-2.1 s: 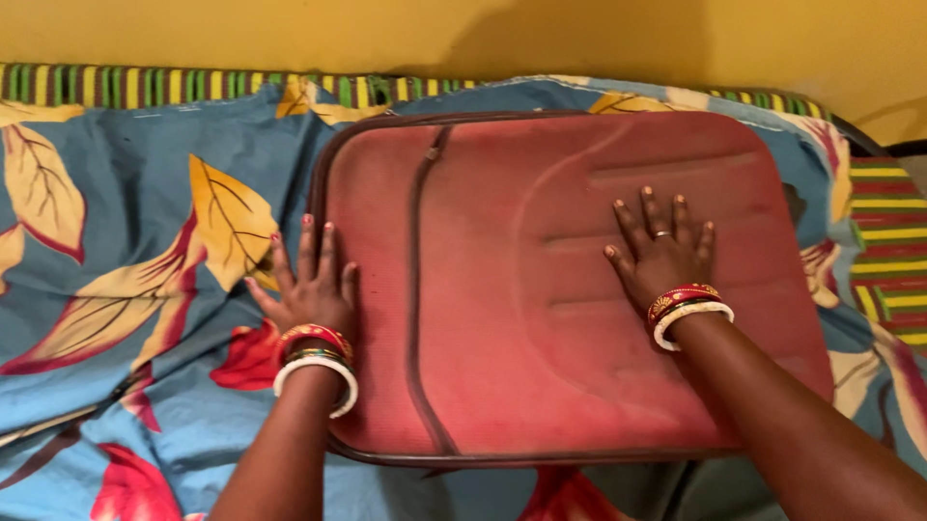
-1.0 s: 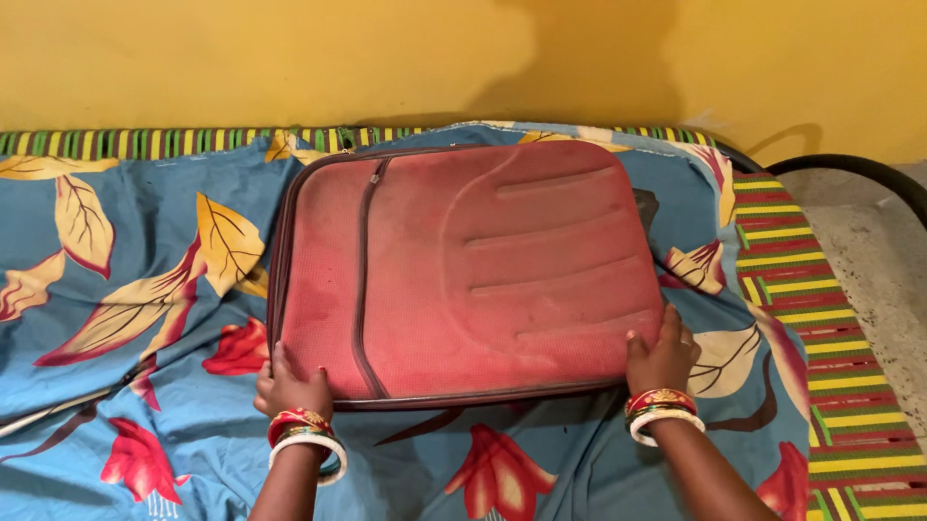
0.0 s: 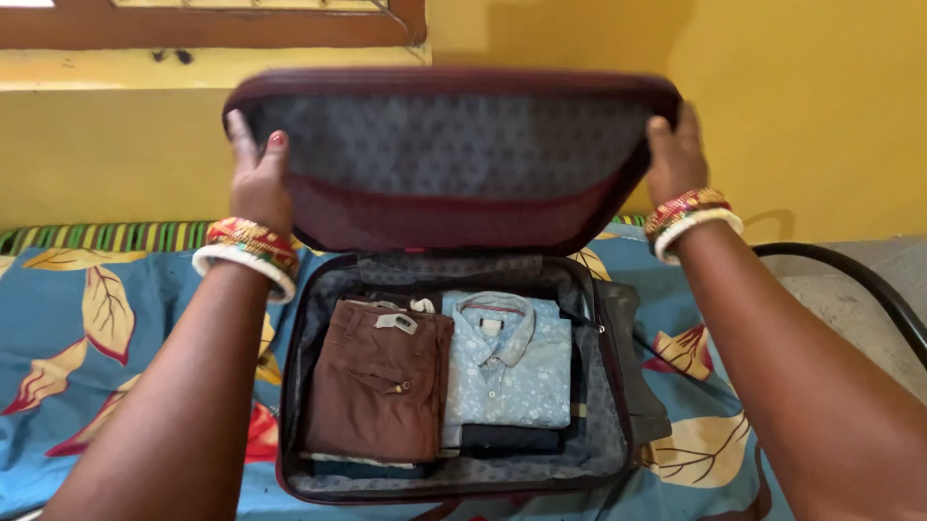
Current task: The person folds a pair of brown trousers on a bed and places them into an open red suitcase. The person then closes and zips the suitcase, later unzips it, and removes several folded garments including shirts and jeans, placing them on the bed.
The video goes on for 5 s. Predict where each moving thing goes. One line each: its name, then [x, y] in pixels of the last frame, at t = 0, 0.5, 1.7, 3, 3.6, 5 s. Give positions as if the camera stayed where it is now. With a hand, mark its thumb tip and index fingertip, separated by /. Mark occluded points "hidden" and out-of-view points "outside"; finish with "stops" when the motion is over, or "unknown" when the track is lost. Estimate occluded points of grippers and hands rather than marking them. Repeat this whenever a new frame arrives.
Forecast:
red suitcase: [456, 275] [460, 253] stops
folded brown trousers: [380, 382] [380, 382] [342, 369] [172, 406] stops
light blue patterned shirt with dark garment: [507, 365] [507, 365] [507, 365] [507, 365] [513, 335] [480, 354]
left hand: [282, 151]/[286, 127] [398, 263]/[366, 236] [282, 401]/[252, 380] [298, 385]/[277, 353] [473, 404]/[446, 386] [414, 362]/[416, 355]
right hand: [659, 114]/[686, 98] [536, 255]/[543, 233] [337, 387]/[333, 362] [342, 376]/[338, 349] [544, 362]/[573, 361] [552, 368]/[524, 362]

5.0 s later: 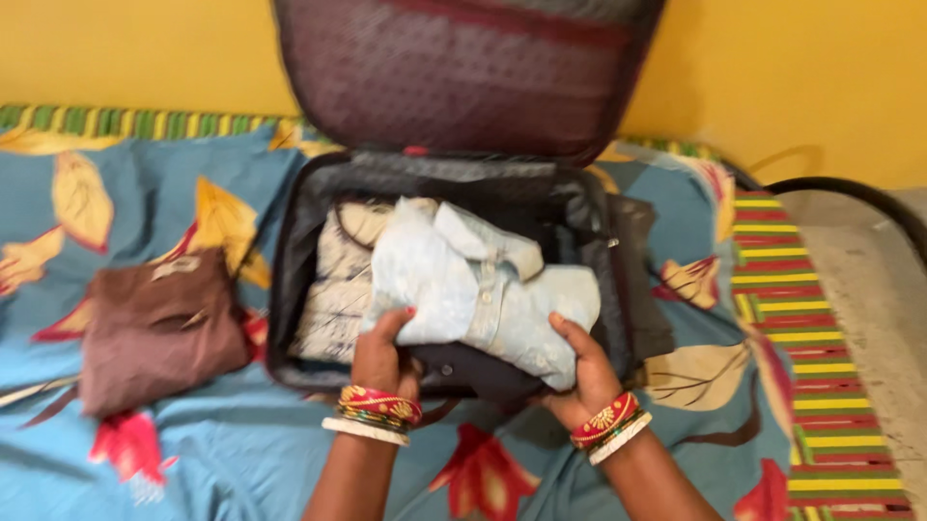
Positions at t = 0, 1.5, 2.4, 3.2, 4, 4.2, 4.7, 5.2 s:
light blue patterned shirt with dark garment: [481, 297] [209, 318] stops
printed cream T-shirt with blue garments: [342, 282] [395, 293] [400, 276] outside [102, 404] stops
cream collared shirt: hidden hidden hidden [349, 300] [393, 281] [397, 281] [392, 255] [59, 240]
left hand: [412, 302]/[414, 296] [361, 345]/[308, 331] [372, 283]/[372, 256] outside [385, 322]/[340, 286] [369, 331]/[322, 315] [355, 293]/[347, 283] outside
right hand: [557, 314]/[526, 307] [412, 307]/[475, 292] [446, 297]/[437, 293] [114, 283]/[175, 233] [430, 312]/[469, 273] [436, 313]/[470, 290] [437, 278]/[436, 265] [198, 259]/[207, 237]

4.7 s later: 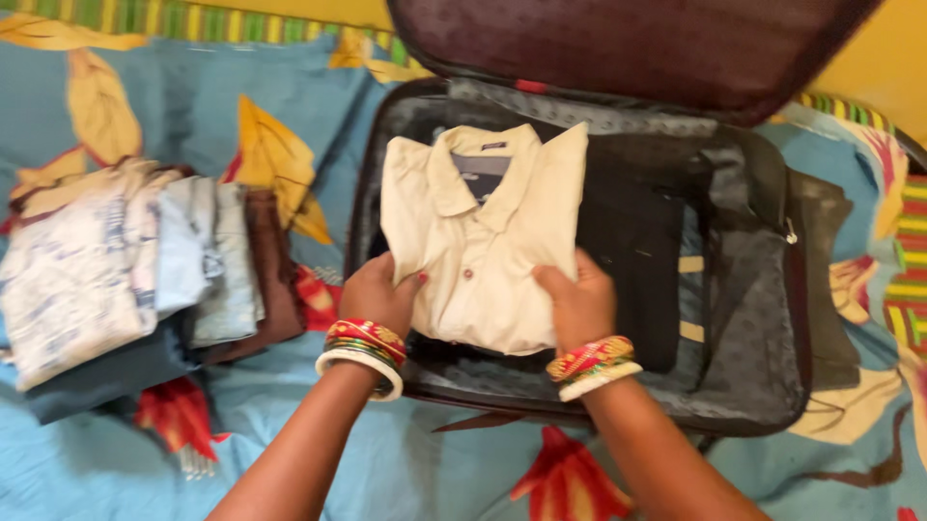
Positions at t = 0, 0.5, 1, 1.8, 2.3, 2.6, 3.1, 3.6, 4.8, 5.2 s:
cream collared shirt: [482, 239] [92, 195] [223, 264] stops
folded black trousers: [630, 268] [630, 268] [630, 268] [597, 233] [144, 142] [134, 257] stops
light blue jeans: [471, 258] [471, 258] [471, 258] [471, 258] [471, 258] [471, 258] [471, 258] [501, 248] outside outside
dark faded blue jeans: hidden hidden hidden [607, 272] [607, 272] [607, 272] [607, 272] [614, 261] [348, 162] [212, 236]
left hand: [422, 275]/[411, 259] outside [472, 287]/[455, 240] [557, 248]/[544, 230] outside [148, 311]/[90, 283] [498, 300]/[444, 269] [448, 311]/[389, 276] outside [113, 350]/[62, 295]
right hand: [532, 268]/[528, 247] [229, 235]/[238, 199] [543, 272]/[551, 254] [654, 257]/[659, 255] [277, 205]/[293, 187] [312, 270]/[317, 246] [567, 280]/[603, 272] [618, 281]/[668, 291] [319, 256]/[332, 202] [201, 347]/[231, 278]

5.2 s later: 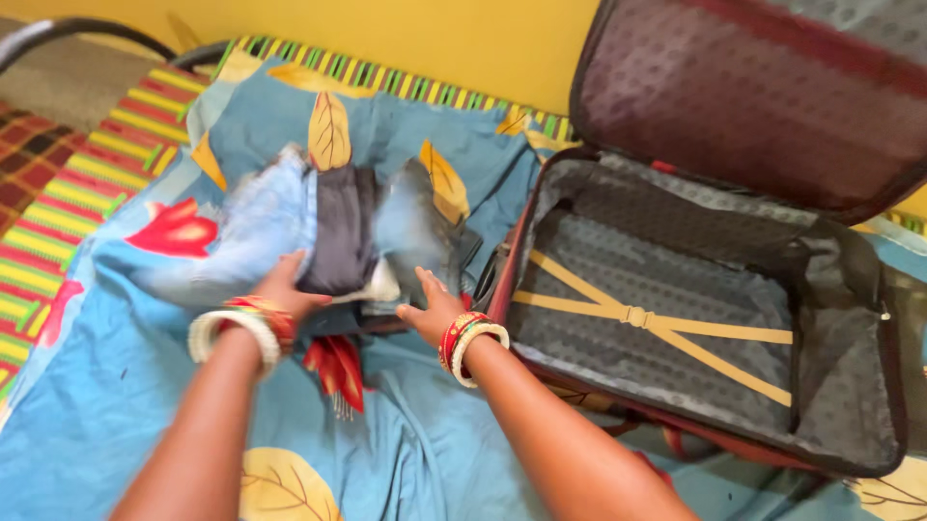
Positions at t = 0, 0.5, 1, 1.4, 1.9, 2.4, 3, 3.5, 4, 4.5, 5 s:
light blue jeans: [246, 234] [239, 266] stops
dark faded blue jeans: [417, 232] [440, 249] stops
left hand: [323, 298]/[300, 251] [405, 315]/[392, 265] [437, 363]/[423, 313] [505, 509]/[486, 440] outside outside outside outside outside outside/[518, 479] [537, 508]/[560, 461]
right hand: [399, 307]/[422, 265] [403, 319]/[406, 278] [446, 372]/[447, 318] [551, 518]/[548, 446] outside outside outside outside outside outside/[573, 495] [555, 516]/[591, 485]

